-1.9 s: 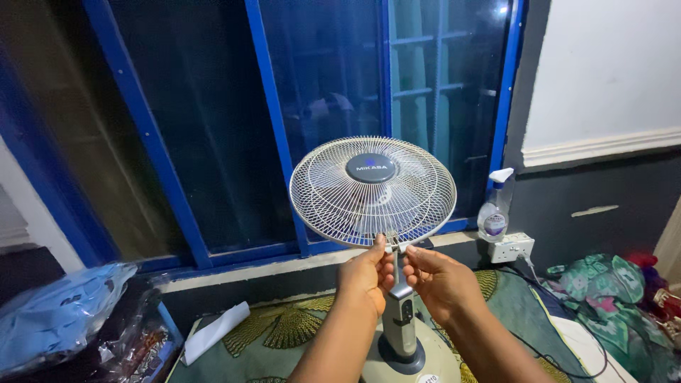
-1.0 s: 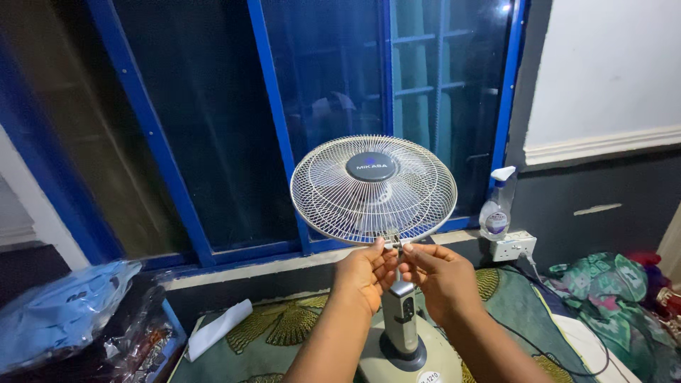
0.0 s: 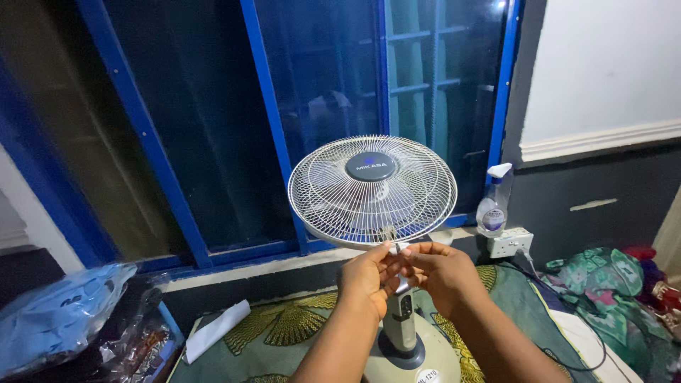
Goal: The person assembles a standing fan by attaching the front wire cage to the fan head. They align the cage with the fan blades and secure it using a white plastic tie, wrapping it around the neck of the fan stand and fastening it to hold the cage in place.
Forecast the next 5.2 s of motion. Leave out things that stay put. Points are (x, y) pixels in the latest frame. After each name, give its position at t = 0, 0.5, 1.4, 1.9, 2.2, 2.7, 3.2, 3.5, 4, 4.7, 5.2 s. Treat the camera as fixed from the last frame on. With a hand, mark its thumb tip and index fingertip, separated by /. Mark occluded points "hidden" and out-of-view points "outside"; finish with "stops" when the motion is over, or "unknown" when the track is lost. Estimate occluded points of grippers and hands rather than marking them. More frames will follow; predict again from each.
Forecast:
left hand: (386, 244)/(389, 251) (387, 252)/(391, 256) (384, 261)/(386, 264) (386, 266)/(384, 264) (379, 269)/(377, 264) (373, 269)/(360, 258) (378, 260)/(352, 248) (370, 260)/(341, 248) (324, 233)/(329, 237) (305, 219)/(304, 219) (306, 212)/(301, 206)
right hand: (411, 252)/(408, 253) (411, 255)/(411, 256) (404, 261)/(404, 262) (422, 250)/(423, 244) (418, 252)/(422, 246) (436, 236)/(434, 238) (454, 212)/(446, 219) (452, 214)/(452, 212) (450, 213)/(450, 210) (448, 209)/(446, 204) (451, 208)/(448, 197)

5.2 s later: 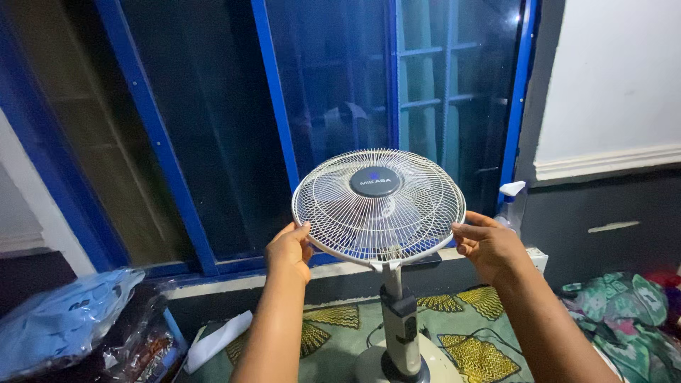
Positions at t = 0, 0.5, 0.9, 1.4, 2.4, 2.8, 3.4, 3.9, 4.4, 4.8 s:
left hand: (308, 224)/(304, 218) (308, 226)/(307, 218) (304, 224)/(304, 217) (299, 214)/(300, 210) (294, 186)/(307, 190) (296, 185)/(307, 183) (295, 188)/(304, 183) (295, 191)/(303, 189) (295, 202)/(294, 197) (294, 206)/(293, 199)
right hand: (455, 224)/(452, 214) (465, 208)/(458, 213) (465, 205)/(458, 205) (462, 204)/(455, 201) (463, 184)/(449, 187) (449, 170)/(435, 177) stops

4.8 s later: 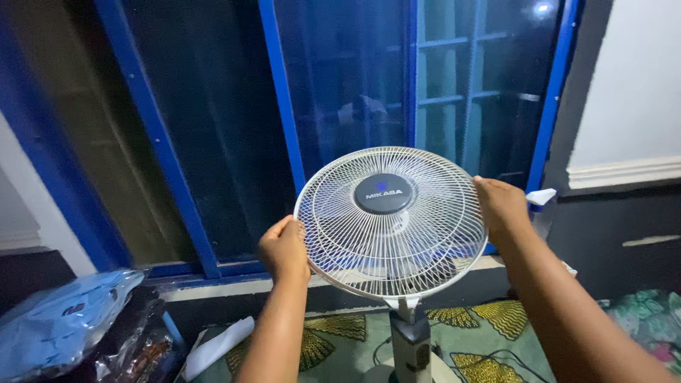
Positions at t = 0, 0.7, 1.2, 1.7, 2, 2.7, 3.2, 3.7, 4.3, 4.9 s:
right hand: (478, 179)/(467, 185) (468, 184)/(461, 187) (472, 184)/(470, 183) (466, 186)/(463, 183) (471, 189)/(468, 186) (477, 184)/(473, 179) (480, 196)/(474, 192) (478, 195)/(469, 191) (480, 193)/(471, 190) (484, 196)/(480, 194)

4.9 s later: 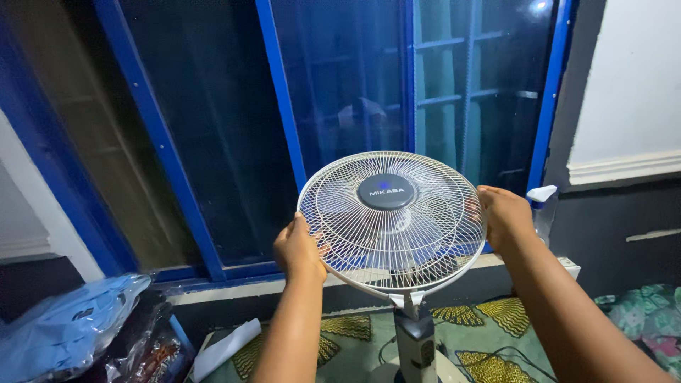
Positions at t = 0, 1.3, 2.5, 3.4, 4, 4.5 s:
left hand: (295, 213)/(308, 212) (297, 213)/(308, 214) (293, 215)/(306, 216) (293, 216)/(302, 215) (318, 220)/(313, 216) (316, 249)/(303, 225)
right hand: (480, 193)/(477, 192) (426, 301)/(409, 296) (393, 303)/(414, 304) (485, 249)/(493, 264) (473, 199)/(458, 204) (489, 230)/(482, 218)

